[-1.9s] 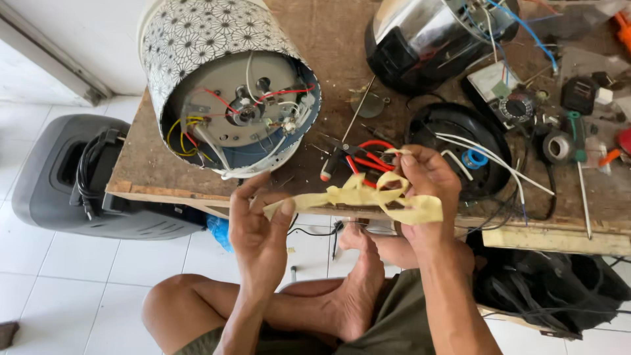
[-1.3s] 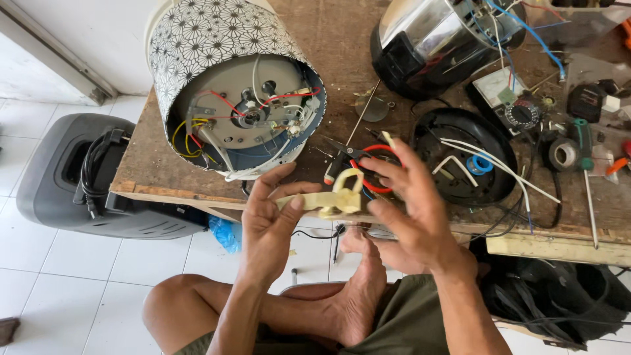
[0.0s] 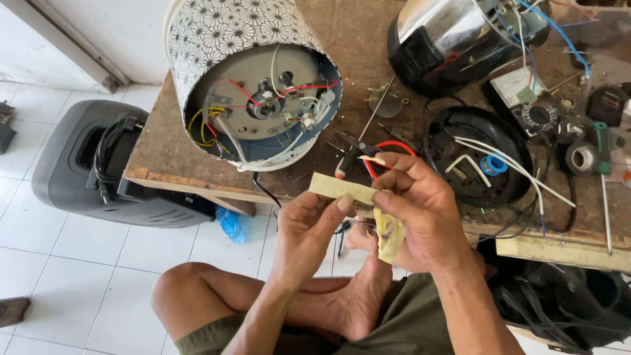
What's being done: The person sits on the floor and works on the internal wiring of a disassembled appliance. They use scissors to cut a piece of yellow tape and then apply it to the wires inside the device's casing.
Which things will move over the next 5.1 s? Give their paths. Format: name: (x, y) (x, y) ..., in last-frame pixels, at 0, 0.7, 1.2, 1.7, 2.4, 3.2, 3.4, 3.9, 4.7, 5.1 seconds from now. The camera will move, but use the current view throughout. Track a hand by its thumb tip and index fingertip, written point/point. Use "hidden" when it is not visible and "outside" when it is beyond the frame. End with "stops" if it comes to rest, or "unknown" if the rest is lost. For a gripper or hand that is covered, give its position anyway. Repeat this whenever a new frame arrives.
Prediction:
red-handled scissors: (383, 156) (383, 156) (383, 156) (383, 156) (376, 177) (410, 184) (428, 197) (421, 181) (409, 154) (409, 154)
long crumpled yellow tape strip: (380, 212) (383, 207) (408, 167) (407, 153) (400, 112) (393, 99) (395, 109) (397, 116) (419, 99) (419, 99)
short yellow tape piece: hidden hidden hidden hidden hidden hidden hidden hidden (342, 183) (329, 199)
left hand: (347, 201)/(353, 195) (350, 218)/(352, 210) (388, 170)/(383, 175) (365, 143)/(369, 144) (399, 98)/(405, 90) (407, 90)/(410, 79) (403, 112)/(407, 111) (385, 129)/(389, 131) (340, 182)/(341, 182) (324, 209)/(318, 204)
right hand: (378, 196)/(379, 158) (384, 198)/(395, 151) (397, 171)/(392, 110) (479, 112)/(482, 83) (400, 171)/(388, 149) (404, 196)/(407, 171) (427, 201)/(404, 183) (398, 177)/(394, 177) (352, 188)/(350, 176) (344, 198)/(340, 196)

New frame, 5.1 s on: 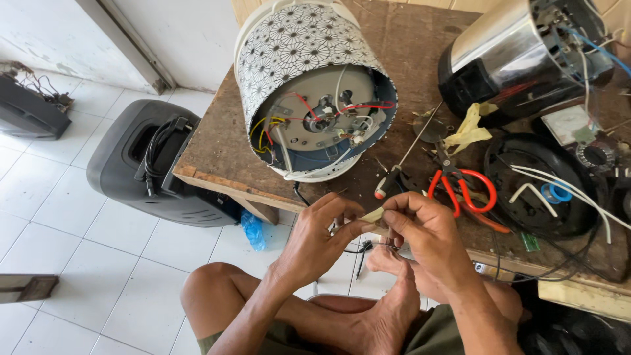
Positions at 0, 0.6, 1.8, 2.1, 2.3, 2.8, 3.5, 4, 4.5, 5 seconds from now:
floral-patterned rice cooker: (314, 89) (314, 89) (313, 70) (323, 67) (325, 74) (304, 83) stops
short yellow tape piece: (373, 215) (334, 211) (421, 9) (441, 16) (450, 29) (442, 38) (332, 137) (272, 110) hidden hidden
left hand: (370, 224)/(362, 219) (311, 206)/(319, 202) (244, 100)/(241, 85) (248, 82)/(248, 71) (250, 90)/(249, 80) (311, 139)/(284, 104) (295, 128)/(277, 120) (281, 146)/(262, 116) (280, 148)/(257, 109) (284, 142)/(268, 100)
right hand: (386, 216)/(382, 214) (363, 216)/(350, 216) (387, 69)/(420, 24) (405, 73)/(439, 33) (408, 83)/(446, 43) (397, 97)/(442, 50) (343, 182)/(355, 157) (290, 121)/(292, 112) (284, 118)/(280, 109) (285, 127)/(279, 113)

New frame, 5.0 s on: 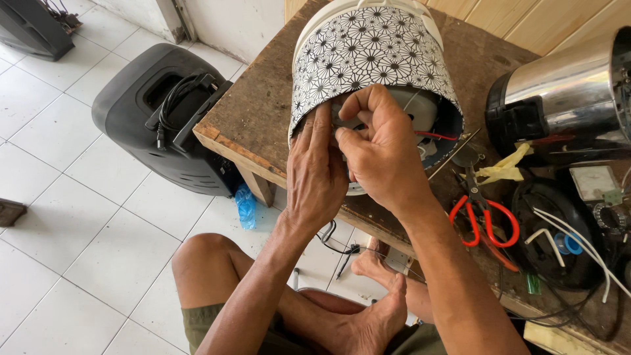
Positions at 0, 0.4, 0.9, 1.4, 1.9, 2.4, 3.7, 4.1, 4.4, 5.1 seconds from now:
left hand: (332, 143)/(329, 98) (341, 149)/(332, 101) (342, 164)/(333, 97) (357, 160)/(342, 94) (325, 149)/(320, 104) (344, 141)/(328, 99) (336, 133)/(336, 120) (329, 128)/(329, 122) (330, 122)/(327, 115) (331, 133)/(315, 106)
right hand: (344, 132)/(342, 116) (339, 139)/(340, 106) (342, 138)/(342, 102) (341, 130)/(346, 95) (352, 134)/(355, 101) (351, 111)/(346, 115) (366, 152)/(365, 122) (364, 149)/(358, 120) (376, 141)/(350, 112) (351, 128)/(329, 96)

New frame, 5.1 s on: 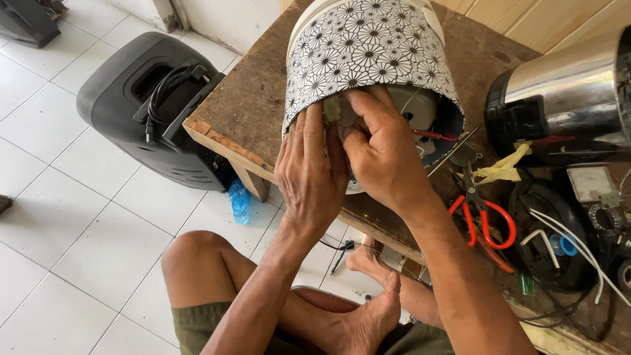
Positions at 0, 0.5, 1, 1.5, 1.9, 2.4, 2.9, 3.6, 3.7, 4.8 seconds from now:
left hand: (332, 132)/(315, 104) (328, 136)/(320, 102) (330, 137)/(314, 104) (345, 141)/(324, 99) (342, 140)/(325, 98) (342, 136)/(331, 107) (346, 142)/(331, 105) (302, 123)/(290, 83) (325, 118)/(309, 68) (304, 117)/(314, 65)
right hand: (353, 128)/(330, 94) (369, 135)/(343, 111) (360, 137)/(344, 94) (349, 132)/(329, 87) (352, 133)/(333, 96) (347, 131)/(329, 101) (336, 117)/(338, 120) (308, 127)/(347, 113) (319, 121)/(343, 120) (309, 116)/(323, 113)

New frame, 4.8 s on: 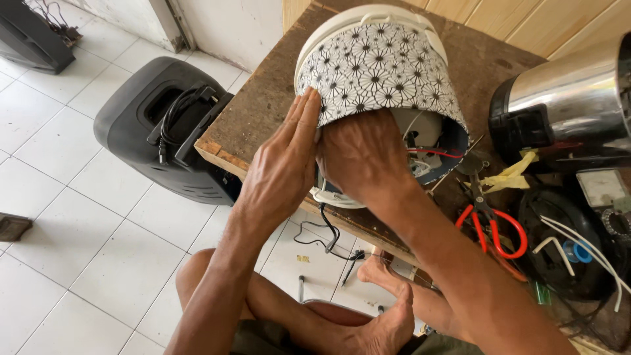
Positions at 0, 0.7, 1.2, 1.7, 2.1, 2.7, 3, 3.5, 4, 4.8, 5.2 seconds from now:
floral-patterned rice cooker: (381, 105) (378, 109) (383, 106) (383, 113) (381, 110) (401, 101) (402, 93) (385, 105) (382, 115) (383, 116) (380, 112)
left hand: (310, 137)/(318, 89) (306, 141)/(318, 94) (311, 139)/(320, 95) (311, 142)/(313, 98) (296, 170)/(293, 141) (309, 154)/(306, 120) (311, 127)/(308, 95) (353, 198)/(342, 171) (341, 190)/(310, 162) (340, 181)/(315, 161) (356, 186)/(316, 156)
right hand: (314, 135)/(328, 131) (311, 153)/(325, 130) (316, 133)/(327, 129) (338, 172)/(334, 148) (473, 162)/(461, 144) (483, 156)/(480, 138) (478, 164)/(498, 134) (471, 156)/(482, 126) (470, 158)/(473, 136) (467, 159)/(464, 149) (466, 162)/(464, 150)

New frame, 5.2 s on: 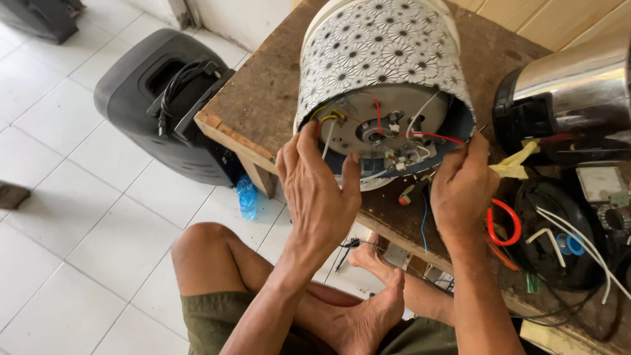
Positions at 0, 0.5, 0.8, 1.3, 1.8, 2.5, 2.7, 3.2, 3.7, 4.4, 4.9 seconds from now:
left hand: (353, 159)/(315, 126) (370, 149)/(315, 115) (367, 143)/(326, 120) (355, 132)/(318, 108) (349, 149)/(327, 122) (322, 152)/(319, 119) (341, 151)/(321, 114) (359, 145)/(336, 156) (359, 120)/(353, 117) (359, 121)/(321, 91) (353, 127)/(336, 104)
right hand: (466, 144)/(465, 133) (464, 145)/(460, 139) (465, 146)/(461, 138) (464, 147)/(459, 137) (465, 148)/(461, 139) (465, 149)/(459, 142) (467, 148)/(459, 143) (466, 152)/(459, 151) (463, 152)/(456, 153) (449, 151)/(448, 143) (422, 162)/(409, 157)

